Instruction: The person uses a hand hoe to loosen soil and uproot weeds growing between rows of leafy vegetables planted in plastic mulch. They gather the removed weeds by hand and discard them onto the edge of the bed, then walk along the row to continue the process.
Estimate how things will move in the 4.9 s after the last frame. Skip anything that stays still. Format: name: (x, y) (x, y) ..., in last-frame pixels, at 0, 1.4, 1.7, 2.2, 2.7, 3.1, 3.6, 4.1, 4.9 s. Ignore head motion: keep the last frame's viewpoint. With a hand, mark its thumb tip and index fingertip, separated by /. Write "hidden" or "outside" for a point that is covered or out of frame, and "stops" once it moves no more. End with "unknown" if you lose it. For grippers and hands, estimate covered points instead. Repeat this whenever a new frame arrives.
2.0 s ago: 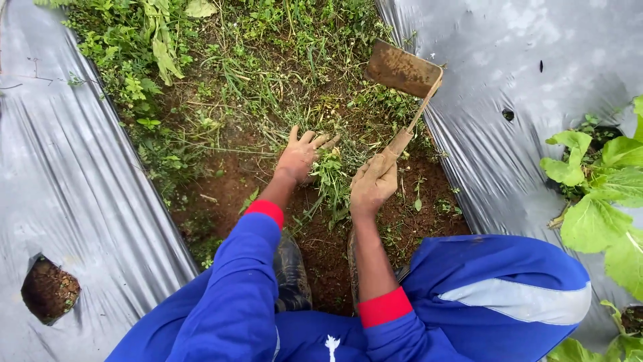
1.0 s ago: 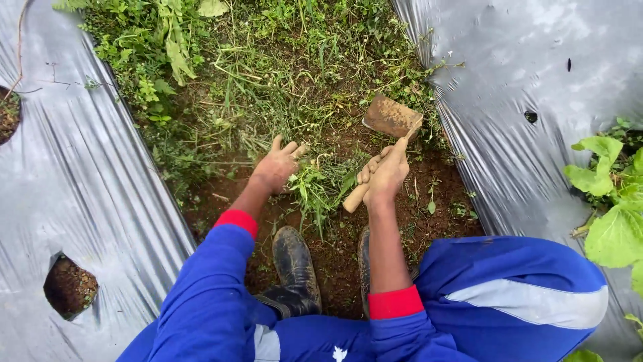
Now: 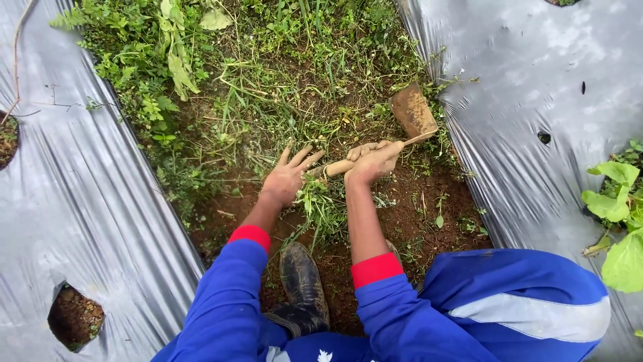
hand hoe with wooden handle: (414, 123) (389, 110) (354, 110) (355, 104) (389, 80) (384, 61) (341, 137) (327, 118) (338, 166)
bunch of uprooted weeds: (321, 202) (324, 202) (324, 202) (325, 202) (325, 202) (326, 198) (318, 196) (324, 201) (308, 204)
left hand: (289, 183)/(306, 175) (290, 180)/(315, 167) (291, 177)/(322, 165) (292, 178)/(323, 168) (297, 178)/(322, 169) (290, 178)/(320, 166) (300, 181)/(308, 174) (289, 177)/(323, 155) (294, 178)/(331, 165)
right hand: (403, 142)/(379, 146) (391, 132)/(369, 141) (369, 125)/(353, 141) (367, 118)/(349, 133) (394, 106)/(370, 117) (398, 79)/(378, 96) (356, 147)/(343, 164) (343, 123)/(336, 144) (345, 183)/(328, 198)

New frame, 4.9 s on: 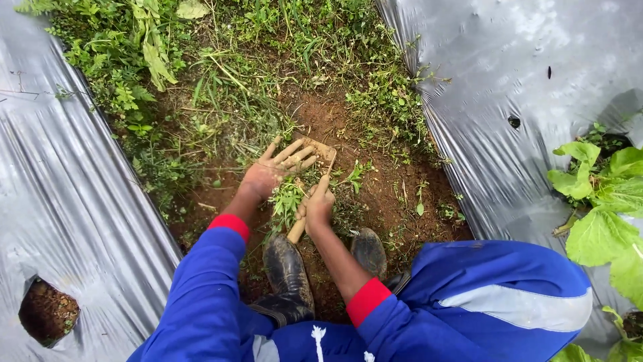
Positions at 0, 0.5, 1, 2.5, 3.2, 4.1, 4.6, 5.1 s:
hand hoe with wooden handle: (321, 161) (329, 106) (292, 71) (314, 49) (280, 55) (263, 61) (244, 74) (258, 63)
bunch of uprooted weeds: (292, 198) (301, 189) (306, 180) (311, 187) (317, 183) (317, 182) (317, 181) (315, 187)
left hand: (278, 173)/(314, 159) (268, 187)/(284, 170) (291, 169)/(286, 172) (278, 175)/(299, 145) (289, 174)/(299, 155) (289, 178)/(301, 149) (291, 174)/(304, 155) (289, 178)/(300, 160)
right hand: (329, 177)/(313, 193) (340, 120)/(325, 138) (308, 78)/(300, 101) (337, 61)/(323, 85) (299, 59)/(292, 82) (278, 56)/(280, 79) (262, 77)/(271, 98) (278, 76)/(281, 101)

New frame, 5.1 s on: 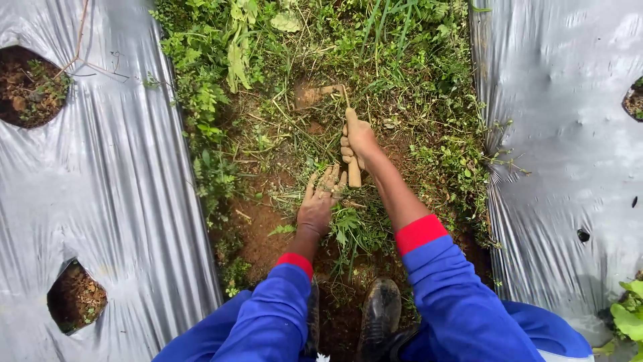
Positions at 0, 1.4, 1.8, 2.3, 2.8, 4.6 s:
hand hoe with wooden handle: (335, 93) (370, 93) (342, 93) (341, 155) (387, 117) (407, 88)
right hand: (350, 110)/(345, 133) (387, 107)/(370, 123) (364, 101)/(353, 122) (353, 168)/(351, 190) (401, 132)/(385, 150) (420, 104)/(403, 122)

